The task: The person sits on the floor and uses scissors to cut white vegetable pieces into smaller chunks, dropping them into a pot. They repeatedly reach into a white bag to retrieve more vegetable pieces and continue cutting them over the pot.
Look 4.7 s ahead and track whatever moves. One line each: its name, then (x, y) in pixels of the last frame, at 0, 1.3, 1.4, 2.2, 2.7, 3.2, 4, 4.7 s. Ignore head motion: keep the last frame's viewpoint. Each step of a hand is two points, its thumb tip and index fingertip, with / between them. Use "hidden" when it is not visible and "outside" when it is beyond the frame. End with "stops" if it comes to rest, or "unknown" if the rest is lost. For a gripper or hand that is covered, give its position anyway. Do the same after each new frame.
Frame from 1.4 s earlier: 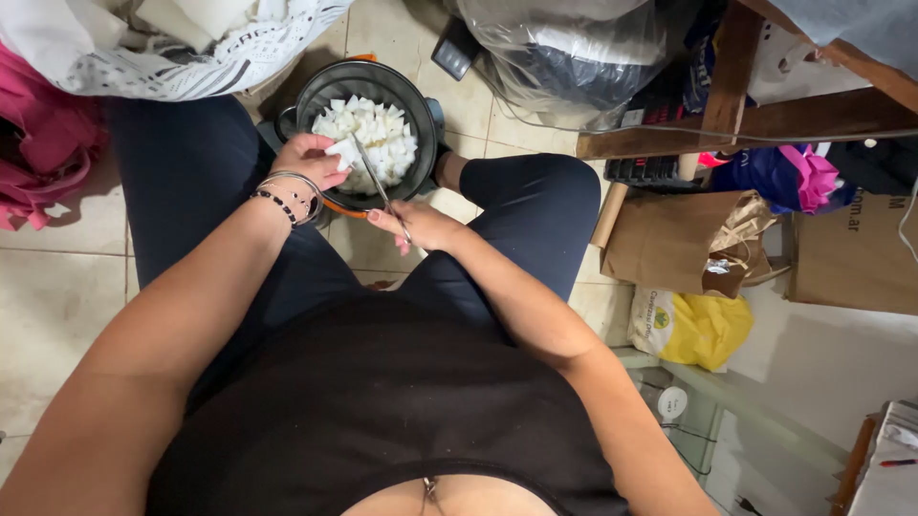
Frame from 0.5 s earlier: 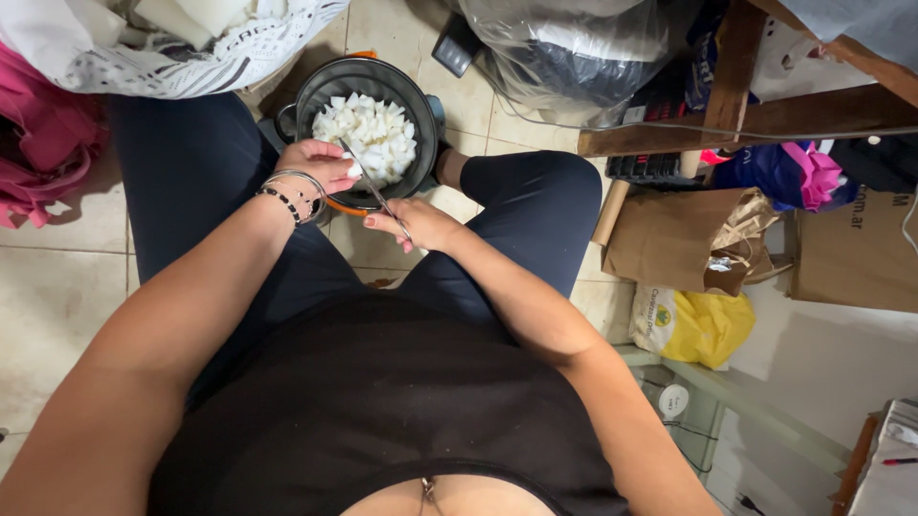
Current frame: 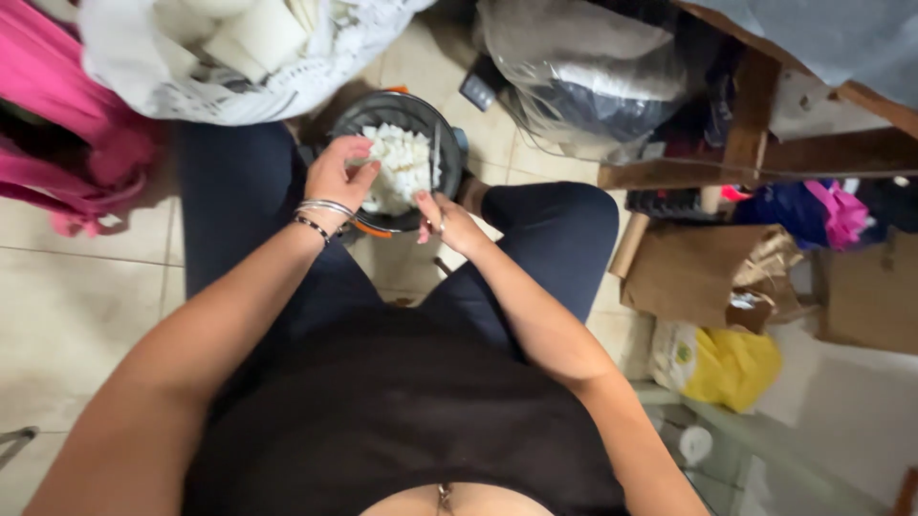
metal scissors: (436, 186) (417, 214) (416, 213) (411, 209) stops
white vegetable piece: (257, 39) (379, 173) (380, 174) (370, 179) (375, 183) (366, 180) (374, 184) (377, 182)
left hand: (381, 164)/(371, 146) (376, 170)/(364, 153) (377, 171)/(365, 152) (365, 167)/(365, 158) (378, 174)/(365, 160) (365, 174)/(357, 152) (375, 179)/(368, 157) (380, 176)/(363, 164)
right hand: (416, 190)/(420, 223) (396, 231)/(409, 234) (395, 232)/(408, 235) (397, 224)/(408, 246) (392, 233)/(408, 243) (395, 230)/(409, 250) (392, 240)/(406, 251) (394, 232)/(405, 245)

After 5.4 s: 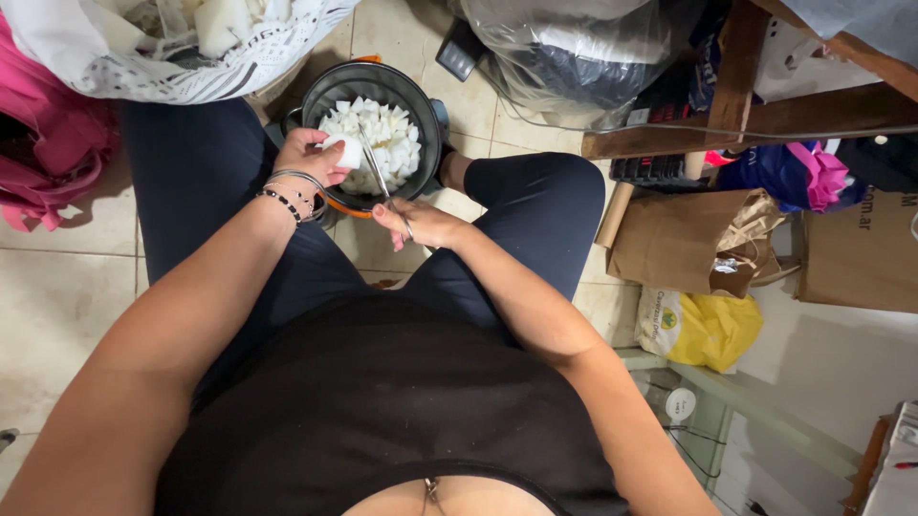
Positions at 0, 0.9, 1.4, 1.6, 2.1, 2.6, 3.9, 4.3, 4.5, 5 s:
metal scissors: (384, 192) (385, 188) (384, 187) (384, 192) (385, 195) (385, 195) (385, 195) (394, 182) (409, 168) (411, 163)
white vegetable piece: (344, 151) (345, 150) (354, 157) (353, 159) (357, 160) (352, 162) (357, 165) hidden hidden hidden
white vegetable piece: (222, 24) (222, 24) (222, 24) (222, 24) (222, 24) (222, 24) (222, 24) (222, 24) (222, 24) (279, 83)
left hand: (342, 140)/(326, 134) (343, 145)/(325, 136) (360, 155)/(339, 143) (354, 152)/(335, 144) (357, 160)/(351, 143) (353, 155)/(340, 148) (357, 159)/(347, 147) (353, 136)/(338, 124) (338, 113)/(333, 97) (224, 37)/(206, 25)
right hand: (372, 208)/(385, 227) (371, 203)/(387, 231) (370, 209)/(384, 223) (369, 214)/(386, 227) (370, 215)/(384, 226) (370, 217)/(388, 229) (371, 216)/(387, 230) (379, 194)/(391, 217) (389, 177)/(400, 202) (392, 181)/(406, 199)

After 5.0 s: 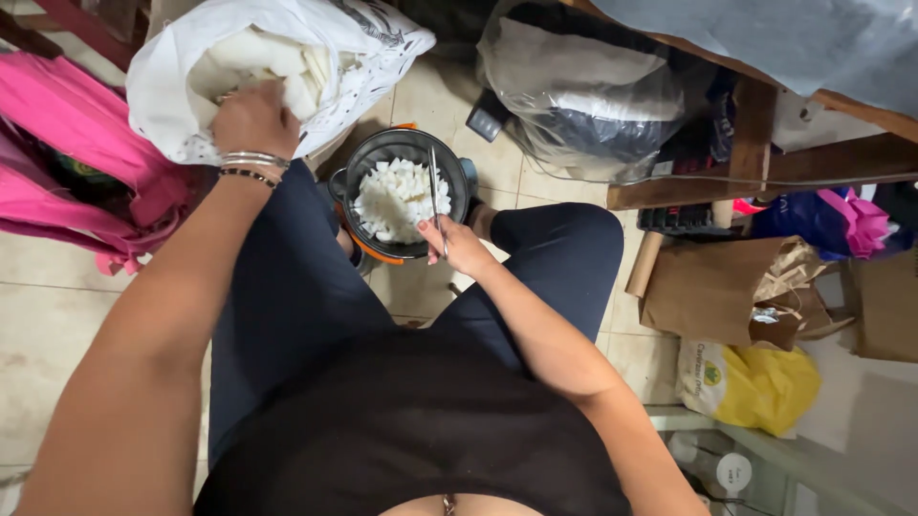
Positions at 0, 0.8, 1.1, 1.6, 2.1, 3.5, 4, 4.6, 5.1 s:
metal scissors: (436, 208) (415, 235) stops
white vegetable piece: (326, 144) (383, 204) (384, 208) (378, 207) (385, 215) (383, 211) (386, 215) (384, 216) (390, 208)
left hand: (285, 108)/(272, 100) (391, 199)/(383, 178) (393, 201)/(381, 187) (384, 199)/(375, 183) (395, 208)/(376, 196) (384, 206)/(371, 193) (383, 207)/(370, 192) (381, 206)/(365, 198) (387, 199)/(374, 195)
right hand: (418, 223)/(432, 240) (399, 256)/(415, 259) (399, 254)/(414, 262) (400, 249)/(414, 266) (397, 260)/(414, 268) (399, 259)/(419, 268) (400, 259)/(418, 269) (400, 262)/(419, 272) (401, 251)/(415, 263)

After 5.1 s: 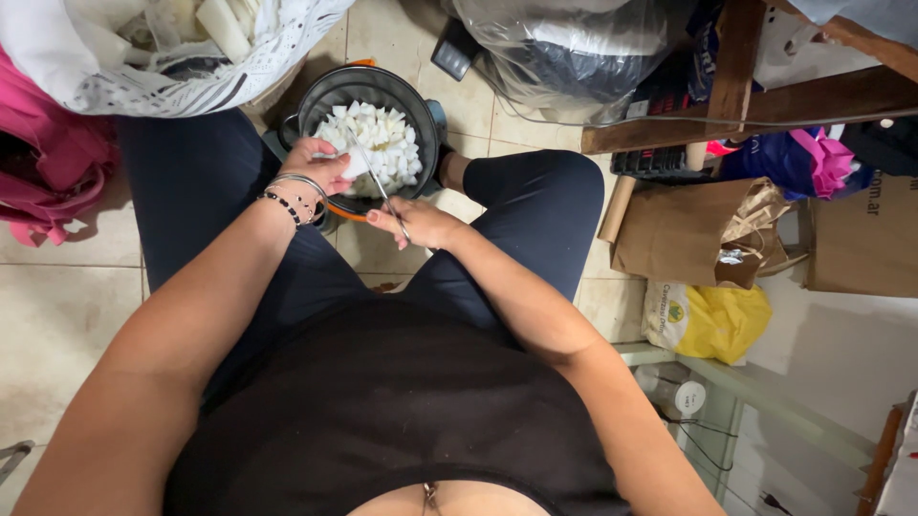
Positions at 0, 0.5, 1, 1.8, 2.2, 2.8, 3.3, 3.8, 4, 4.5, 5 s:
metal scissors: (383, 195) (381, 197) (383, 197) (379, 202) (382, 202) (385, 204) (406, 171) (405, 169) (396, 176) (392, 193) (388, 191)
white vegetable piece: hidden hidden hidden hidden hidden hidden hidden hidden (278, 60) (353, 154) (345, 158)
left hand: (347, 153)/(332, 149) (340, 156)/(332, 142) (356, 155)/(341, 150) (339, 153)/(343, 136) (348, 170)/(312, 104) (354, 170)/(353, 142) (285, 86)/(296, 65) outside (258, 85)/(239, 37) (349, 161)/(336, 142) (337, 159)/(325, 138)
right hand: (368, 214)/(383, 225) (368, 222)/(388, 231) (366, 217)/(383, 227) (368, 230)/(388, 235) (373, 230)/(389, 234) (370, 226)/(396, 236) (383, 185)/(404, 202) (385, 190)/(401, 202) (377, 202)/(393, 207) (369, 208)/(387, 217) (370, 208)/(390, 223)

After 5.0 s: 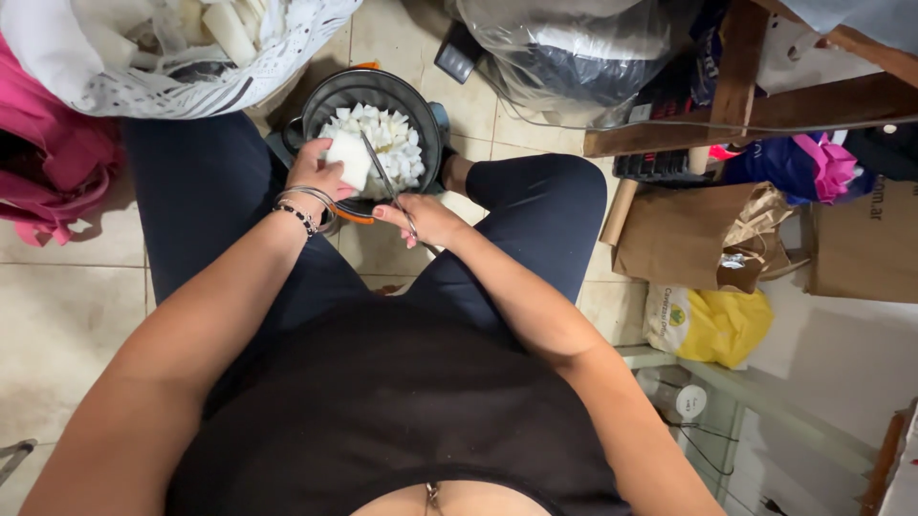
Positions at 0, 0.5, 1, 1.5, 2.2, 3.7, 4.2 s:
left hand: (340, 160)/(329, 139) (349, 164)/(349, 143) (328, 147)/(322, 137) (337, 149)/(335, 140) (336, 151)/(327, 134) (355, 158)/(335, 142) (342, 155)/(324, 145)

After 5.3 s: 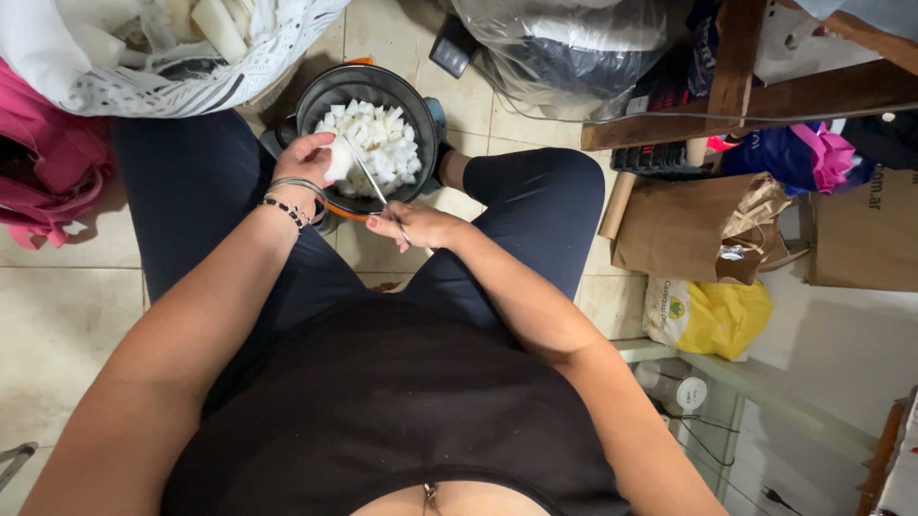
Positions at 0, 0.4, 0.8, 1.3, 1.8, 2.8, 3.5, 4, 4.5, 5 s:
metal scissors: (382, 196) (385, 192) (384, 195) (381, 197) (381, 199) (381, 199) (380, 200) (403, 168) (405, 163) (390, 169)
left hand: (329, 147)/(329, 136) (346, 151)/(330, 145) (337, 152)/(324, 145) (348, 160)/(335, 150) (339, 162)/(325, 139) (357, 161)/(342, 151) (350, 162)/(340, 156) (318, 101)/(308, 84) (210, 21)/(204, 20) (288, 92)/(250, 44)
right hand: (365, 221)/(384, 230) (371, 214)/(389, 224) (371, 215)/(388, 230) (366, 220)/(385, 228) (365, 225)/(385, 234) (366, 219)/(382, 232) (366, 222)/(385, 234) (380, 176)/(393, 200) (384, 180)/(400, 196) (371, 196)/(380, 198)

